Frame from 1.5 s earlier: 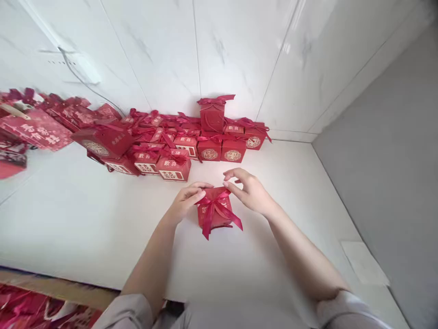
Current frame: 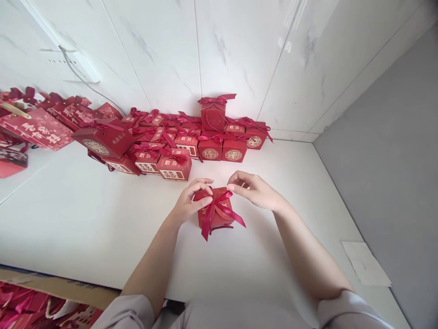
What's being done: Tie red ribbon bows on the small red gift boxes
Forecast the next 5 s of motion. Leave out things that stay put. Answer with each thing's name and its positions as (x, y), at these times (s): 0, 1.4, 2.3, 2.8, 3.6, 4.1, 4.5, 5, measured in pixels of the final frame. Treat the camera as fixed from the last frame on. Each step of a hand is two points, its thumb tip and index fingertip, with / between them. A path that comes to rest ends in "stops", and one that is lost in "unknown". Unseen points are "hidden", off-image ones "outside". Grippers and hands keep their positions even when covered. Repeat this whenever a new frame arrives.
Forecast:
left hand: (212, 199)/(211, 197) (216, 202)/(213, 204) (209, 205)/(206, 203) (204, 198)/(202, 205) (209, 195)/(200, 205) (211, 196)/(205, 206) (209, 194)/(206, 203) (204, 189)/(200, 200)
right hand: (229, 188)/(231, 189) (230, 182)/(224, 186) (227, 209)/(228, 208) (225, 199)/(231, 203) (224, 199)/(227, 205) (224, 197)/(224, 204) (224, 194)/(225, 201) (225, 191)/(222, 199)

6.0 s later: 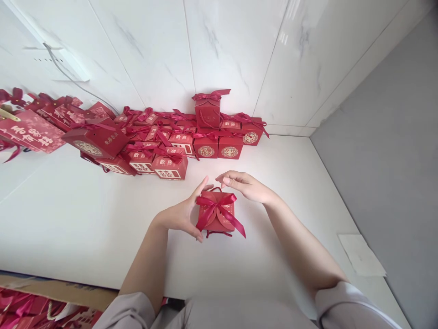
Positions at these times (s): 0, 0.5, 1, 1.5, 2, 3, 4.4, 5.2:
small red gift box with ribbon bow: (216, 212) (218, 193) (209, 179) (209, 180) (213, 181) (215, 179) (207, 200) (204, 211)
right hand: (224, 179)/(222, 190) (235, 167)/(225, 174) (228, 181)/(220, 166) (222, 194)/(219, 167) (220, 198)/(223, 163) unknown

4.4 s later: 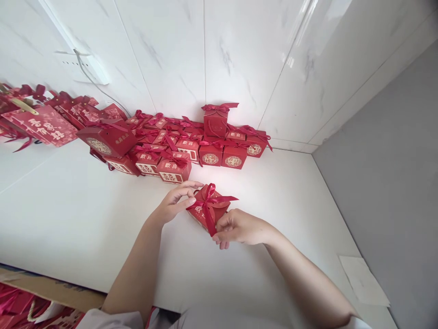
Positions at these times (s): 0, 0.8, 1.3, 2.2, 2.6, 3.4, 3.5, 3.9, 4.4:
small red gift box with ribbon bow: (209, 207) (206, 217) (219, 200) (221, 197) stops
left hand: (195, 199)/(192, 207) (199, 210)/(196, 210) (202, 204)/(205, 183) (216, 203)/(220, 189) (216, 203)/(222, 189) (217, 203)/(223, 185) (217, 203)/(222, 184) (215, 201)/(217, 185) (218, 202)/(222, 186)
right hand: (214, 239)/(219, 244) (222, 226)/(229, 240) (248, 215)/(245, 209) (220, 173)/(217, 181) (222, 174)/(212, 177) (223, 171)/(214, 179) (228, 171)/(220, 174) (236, 189)/(234, 187) (229, 182)/(235, 186)

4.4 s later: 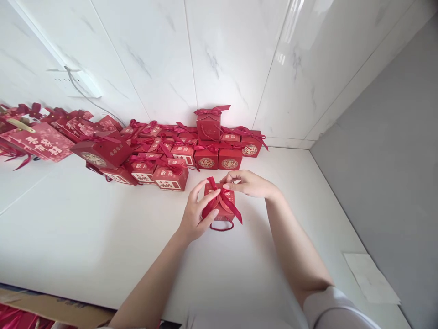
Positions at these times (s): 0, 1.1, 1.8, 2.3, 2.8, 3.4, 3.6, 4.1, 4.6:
left hand: (216, 208)/(218, 191) (214, 198)/(210, 190) (213, 187)/(211, 196) (219, 196)/(200, 199) unknown
right hand: (225, 187)/(231, 190) (225, 193)/(231, 194) (227, 193)/(231, 199) (222, 188)/(222, 192) (223, 192)/(225, 196) (221, 191)/(223, 195) (224, 191)/(224, 194) (221, 181)/(221, 190) (222, 177)/(232, 191)

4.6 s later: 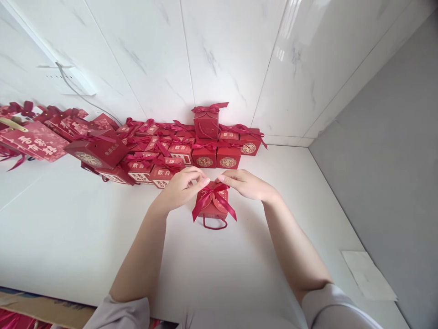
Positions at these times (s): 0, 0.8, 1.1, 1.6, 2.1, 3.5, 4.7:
left hand: (210, 180)/(205, 190) (208, 181)/(199, 192) (212, 195)/(201, 199) (210, 185)/(206, 190) (205, 175)/(198, 188) (210, 179)/(204, 186) (208, 210)/(208, 187)
right hand: (219, 177)/(229, 191) (220, 176)/(233, 190) (218, 177)/(224, 192) (219, 176)/(234, 189) (222, 170)/(232, 186) (221, 169)/(230, 183) (226, 225)/(224, 182)

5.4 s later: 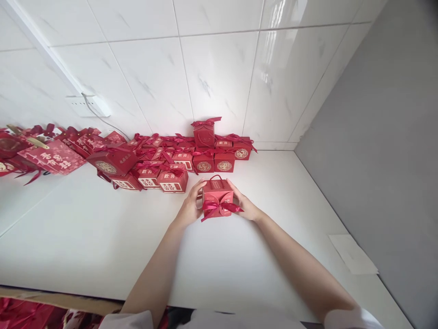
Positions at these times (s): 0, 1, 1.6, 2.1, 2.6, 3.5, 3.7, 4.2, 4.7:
small red gift box with ribbon bow: (218, 198) (217, 189) (208, 191) (223, 192) (212, 187) (207, 184) (205, 184) (208, 184) (218, 193)
left hand: (212, 207)/(207, 184) (203, 188)/(212, 185) (199, 189)/(213, 188) (202, 189)/(206, 190) (198, 188)/(206, 188) (197, 188)/(218, 190) (198, 189)/(217, 191) (198, 189)/(218, 192) (212, 210)/(208, 183)
right hand: (227, 210)/(230, 177) (233, 189)/(227, 181) (236, 191)/(227, 180) (230, 196)/(227, 183) (239, 186)/(229, 179) (233, 193)/(224, 188) (233, 194)/(225, 189) (231, 194)/(224, 196) (237, 187)/(230, 187)

